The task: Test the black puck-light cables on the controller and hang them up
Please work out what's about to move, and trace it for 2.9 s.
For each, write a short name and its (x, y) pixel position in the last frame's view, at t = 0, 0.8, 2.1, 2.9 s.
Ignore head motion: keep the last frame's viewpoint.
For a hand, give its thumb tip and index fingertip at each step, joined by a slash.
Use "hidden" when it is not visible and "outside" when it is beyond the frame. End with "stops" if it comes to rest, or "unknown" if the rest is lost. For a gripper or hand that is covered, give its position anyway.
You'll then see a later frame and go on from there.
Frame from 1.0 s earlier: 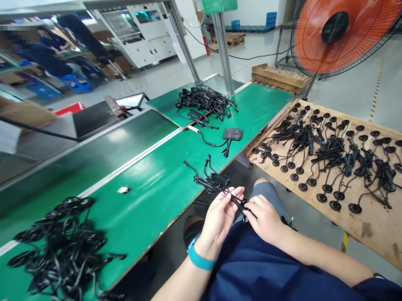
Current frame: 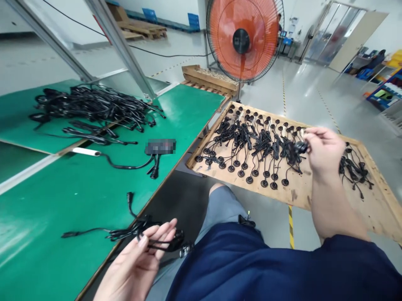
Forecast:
black puck-light cable: (295, 152) (287, 159) (285, 149) (285, 149)
black puck-light cable: (131, 231) (138, 226) (128, 230) (251, 178)
black puck-light cable: (141, 227) (148, 223) (141, 227) (165, 228)
left hand: (152, 232)/(159, 228) (154, 228)/(160, 226) (154, 228)/(165, 220) (176, 235)/(183, 227)
right hand: (305, 137)/(304, 133) (286, 183)/(284, 182) (267, 188)/(267, 187) (269, 162)/(269, 165)

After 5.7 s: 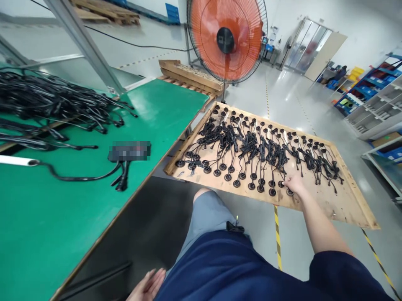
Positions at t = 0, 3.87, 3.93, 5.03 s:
right hand: (281, 177)/(284, 178) (42, 264)/(11, 256) (37, 266)/(15, 255) (63, 253)/outside

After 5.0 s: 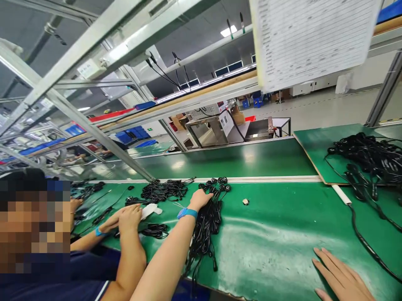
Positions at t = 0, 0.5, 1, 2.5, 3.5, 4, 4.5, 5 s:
black puck-light cable: hidden hidden (193, 203) (287, 240) (313, 220) (321, 213) (316, 225) (307, 210)
black puck-light cable: hidden hidden (192, 205) (283, 243) (317, 240) stops
black puck-light cable: hidden hidden (191, 206) (281, 248) (322, 257) stops
black puck-light cable: hidden hidden (191, 208) (280, 255) (322, 268) stops
left hand: (212, 195)/(206, 197) (212, 192)/(206, 196) (189, 179)/(188, 186) (258, 228)/(259, 234) (272, 239)/(271, 226) (269, 205)/(271, 192) (264, 203)/(258, 205) (261, 221)/(255, 212)

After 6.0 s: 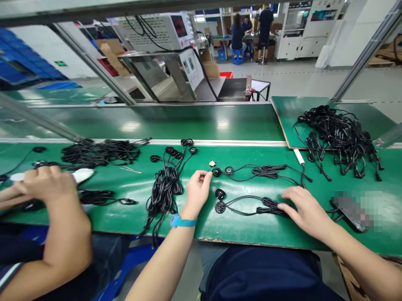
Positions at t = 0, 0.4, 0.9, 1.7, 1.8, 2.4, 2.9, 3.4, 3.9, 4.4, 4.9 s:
black puck-light cable: (269, 168) (269, 168) (269, 168) (269, 168) (268, 168) (271, 168) (257, 170) (262, 170) stops
black puck-light cable: (265, 173) (265, 173) (265, 173) (265, 173) (265, 173) (262, 186) (259, 186) (252, 185) (252, 180) (258, 181) (258, 181)
black puck-light cable: (272, 203) (273, 203) (275, 203) (279, 193) stops
black puck-light cable: (270, 211) (270, 208) (273, 218) (277, 222) stops
small white piece: (212, 164) (212, 164) (212, 164) (212, 164) (212, 164) hidden hidden (208, 163) (213, 212) (212, 211) (217, 209)
left hand: (210, 173)/(208, 177) (225, 190)/(219, 189) (214, 209)/(210, 209) (217, 186)/(210, 187) (216, 177)/(211, 176) (225, 173)/(222, 169) (216, 165)/(214, 162) (210, 161)/(208, 164) (209, 214)/(210, 214) (210, 215)/(210, 213) (215, 216)/(217, 213)
right hand: (281, 205)/(281, 200) (287, 211)/(284, 212) (289, 218)/(288, 219) (277, 182)/(276, 178) (274, 180)/(272, 174) (281, 173)/(281, 167) (268, 179)/(264, 177) (251, 190)/(251, 192) (247, 180)/(246, 182) unknown

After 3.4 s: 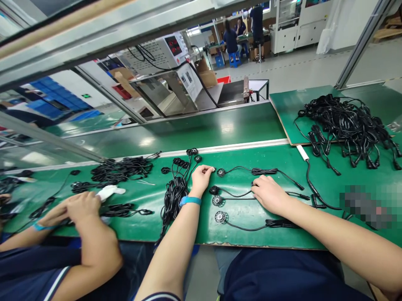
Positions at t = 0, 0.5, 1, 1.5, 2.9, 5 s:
black puck-light cable: (280, 223) (281, 223) (283, 220) (284, 223) (261, 216) hidden
small white piece: (212, 169) (218, 216) (218, 216) (223, 214) (233, 204) hidden
black controller with connector leads: (368, 208) (368, 208) (368, 208) (368, 208) (371, 202) (361, 205)
left hand: (213, 167)/(212, 170) (215, 219)/(216, 219) (217, 220)/(217, 217) (221, 220)/(223, 218) (315, 212)/(320, 212) unknown
right hand: (254, 192)/(256, 194) (250, 182)/(250, 185) unknown

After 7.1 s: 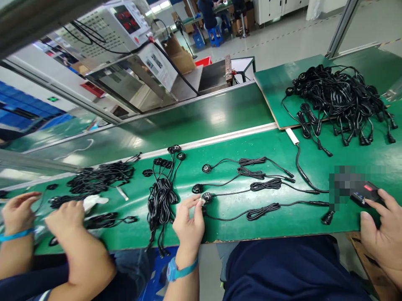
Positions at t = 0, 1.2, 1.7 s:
left hand: (200, 204)/(200, 204) (206, 195)/(204, 196) (326, 212)/(317, 212)
right hand: (362, 212)/(367, 203) (332, 212)/(327, 206) (332, 209)/(325, 207)

